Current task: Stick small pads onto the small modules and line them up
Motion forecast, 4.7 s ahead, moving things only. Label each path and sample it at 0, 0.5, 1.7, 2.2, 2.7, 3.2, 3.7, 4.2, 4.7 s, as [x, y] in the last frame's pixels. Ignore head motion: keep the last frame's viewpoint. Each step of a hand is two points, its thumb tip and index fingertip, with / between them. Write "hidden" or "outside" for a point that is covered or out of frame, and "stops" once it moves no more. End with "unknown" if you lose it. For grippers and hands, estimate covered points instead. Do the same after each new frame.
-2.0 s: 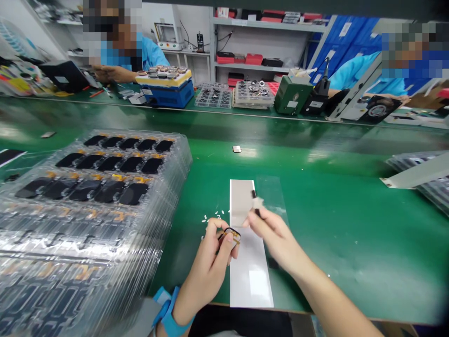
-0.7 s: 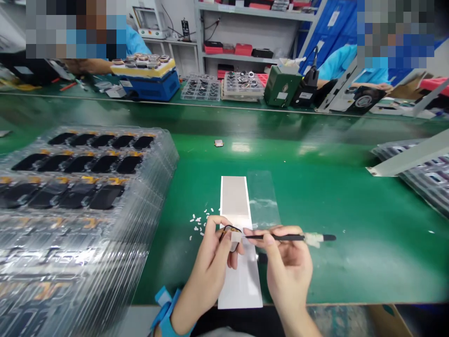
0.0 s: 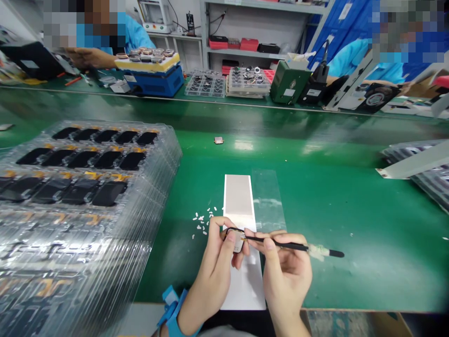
black tweezers with taped grip: [295, 246] [340, 260] [336, 270] [342, 302] [324, 286] [323, 288] [323, 283] [278, 253] [260, 139]
small black module with orange ribbon: [236, 240] [246, 246] [270, 260] [253, 255] [248, 250] [249, 246] [246, 248] [244, 256] [256, 140]
left hand: [232, 229]/[236, 234] [250, 244]/[244, 243] [264, 256]/[273, 254] [250, 249]/[265, 230] [247, 247]/[259, 217] [247, 247]/[259, 215] [249, 248]/[259, 216] [243, 244]/[244, 209] [4, 287]/[45, 225]
right hand: [267, 238]/[273, 241] [300, 252]/[307, 252] [310, 263]/[315, 263] [288, 271]/[303, 284] [280, 261]/[291, 270] [280, 262]/[293, 271] [280, 261]/[290, 269] [256, 241]/[258, 249] [258, 136]/[261, 134]

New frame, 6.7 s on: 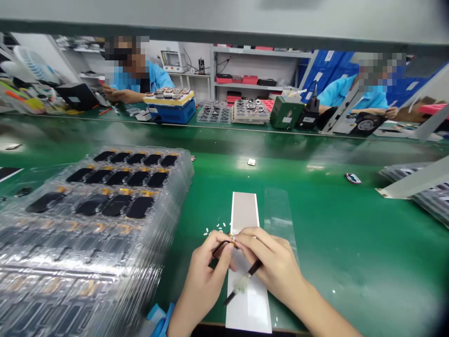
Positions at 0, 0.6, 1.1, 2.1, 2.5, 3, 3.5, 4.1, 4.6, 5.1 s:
black tweezers with taped grip: [249, 274] [244, 277] [239, 228] [258, 242] [256, 241] [286, 225] [283, 225] [306, 267] [309, 272] [321, 266]
small black module with orange ribbon: [222, 248] [224, 250] [231, 261] [224, 253] [225, 254] [249, 269] [255, 270] [246, 258] [246, 258] [249, 264]
left hand: [231, 243]/[234, 250] [231, 247]/[235, 251] [238, 256]/[236, 265] [230, 250]/[227, 250] [233, 248]/[228, 251] [252, 270]/[259, 258] [255, 270]/[263, 255] [242, 248]/[247, 252] [243, 250]/[246, 254] [254, 258]/[250, 257]
right hand: [242, 245]/[234, 240] [240, 248]/[232, 247] [234, 232]/[230, 233] [233, 247]/[233, 256] [231, 247]/[232, 256] [271, 223]/[268, 231] [267, 228]/[268, 229] [280, 257]/[284, 258] [279, 262]/[283, 263] [296, 260]/[300, 257]

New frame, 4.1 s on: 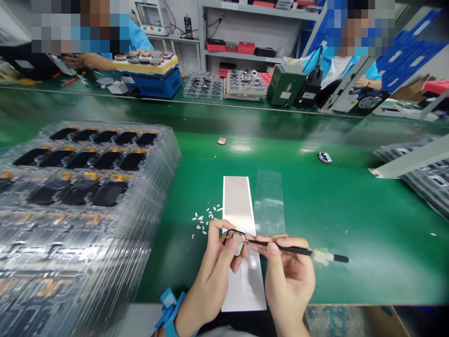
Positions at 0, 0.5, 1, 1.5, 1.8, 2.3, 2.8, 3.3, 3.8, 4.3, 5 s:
black tweezers with taped grip: [297, 250] [301, 255] [312, 247] [319, 263] [318, 263] [328, 266] [346, 293] [334, 266] [337, 281] [330, 280] [326, 277]
small black module with orange ribbon: [236, 242] [237, 241] [242, 246] [269, 256] [269, 256] [268, 255] [256, 257] [255, 253] [257, 248] [258, 246] [256, 244]
left hand: [231, 233]/[237, 236] [232, 235]/[236, 237] [244, 242]/[240, 241] [269, 260]/[270, 265] [268, 257]/[267, 263] [268, 256]/[268, 262] [261, 255]/[274, 241] [262, 252]/[272, 244] [256, 250]/[265, 220] [255, 251]/[262, 219] [255, 249]/[260, 218]
right hand: [271, 241]/[275, 242] [270, 245]/[274, 246] [287, 241]/[291, 238] [294, 263]/[292, 262] [292, 262]/[292, 261] [303, 262]/[304, 260] [299, 273]/[313, 281] [300, 256]/[307, 259] [295, 264]/[307, 269] [287, 261]/[299, 266] [286, 259]/[297, 263]

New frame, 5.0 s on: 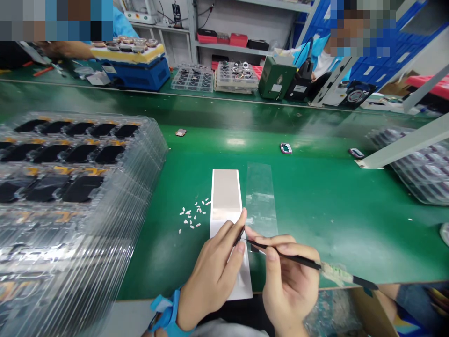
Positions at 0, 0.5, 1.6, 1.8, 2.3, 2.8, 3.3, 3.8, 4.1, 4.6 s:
black tweezers with taped grip: [307, 263] [307, 265] [307, 269] [305, 265] [286, 227] [256, 135] [253, 141] [258, 169] [265, 169] [233, 254]
small black module with orange ribbon: [239, 235] [241, 233] [241, 236] [242, 236] [234, 238] [249, 137] [246, 140] [219, 133] stops
small black module with orange ribbon: hidden hidden hidden hidden hidden outside outside outside outside [195, 234]
left hand: [241, 241]/[247, 210] [239, 241]/[247, 210] [240, 239]/[249, 210] [240, 239]/[250, 210] [232, 235]/[233, 208] [210, 258]/[210, 216] outside unknown
right hand: [270, 248]/[280, 251] [271, 252]/[278, 254] [268, 253]/[275, 257] [269, 250]/[274, 254] [265, 232]/[256, 230] [247, 142]/[250, 144] [249, 139]/[257, 143] [248, 170]/[253, 173] [253, 170]/[251, 181] [219, 233]/[211, 235]

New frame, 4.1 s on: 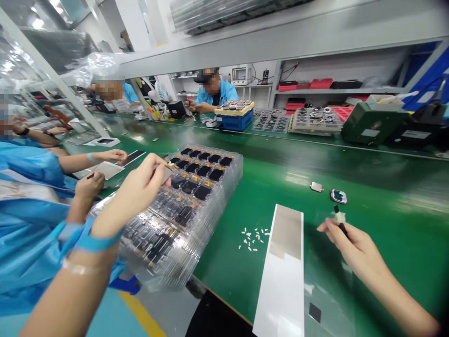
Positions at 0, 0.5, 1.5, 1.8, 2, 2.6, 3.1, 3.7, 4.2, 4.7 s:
black tweezers with taped grip: [342, 225] [292, 296] [284, 270] [280, 268] [291, 265] [286, 267] [285, 266] [289, 262] [317, 235] [317, 241]
small black module with orange ribbon: [167, 171] [255, 255] [247, 248] [250, 248] [258, 259] [259, 262] [261, 260] [260, 259] [279, 277] [280, 278]
left hand: [164, 170]/[169, 178] [262, 248]/[261, 256] [250, 241]/[251, 246] [252, 241]/[251, 246] [262, 254]/[259, 260] [263, 256]/[264, 260] [263, 253]/[264, 260] [268, 258]/[263, 259] [281, 278]/[292, 272] [280, 279]/[290, 273]
right hand: [325, 220]/[319, 231] [280, 266]/[273, 264] [276, 251]/[274, 257] [278, 255]/[264, 247] [276, 250]/[271, 250] [269, 264]/[269, 266] [265, 263]/[274, 266] [267, 258]/[272, 266] [300, 230]/[299, 245] [297, 238]/[300, 246]

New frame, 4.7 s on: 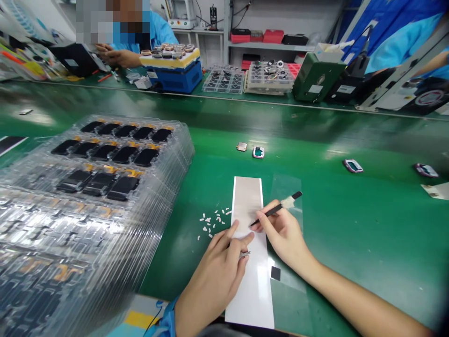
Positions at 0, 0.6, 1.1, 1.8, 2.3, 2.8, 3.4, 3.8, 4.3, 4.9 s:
black tweezers with taped grip: [275, 209] [274, 210] [274, 210] [337, 262] [307, 275] [308, 275] [327, 286] [310, 270] [339, 277] [331, 289]
small black module with orange ribbon: [244, 254] [244, 253] [245, 253] [234, 252] [236, 257] [237, 258] [232, 254] [234, 259] [234, 260] [261, 280]
left hand: [244, 256]/[253, 247] [244, 255]/[252, 248] [244, 255]/[254, 246] [236, 240]/[235, 244] [231, 245]/[238, 251] [233, 247]/[239, 253] [237, 243]/[231, 246] [246, 255]/[230, 247] [237, 249]/[233, 252] [262, 287]/[271, 284]
right hand: [257, 212]/[261, 217] [256, 213]/[258, 218] [255, 213]/[258, 218] [291, 245]/[295, 250] [276, 257]/[278, 262] [275, 256]/[277, 261] [292, 260]/[297, 266] [281, 253]/[278, 249] [304, 252]/[302, 253] [292, 275]/[292, 276]

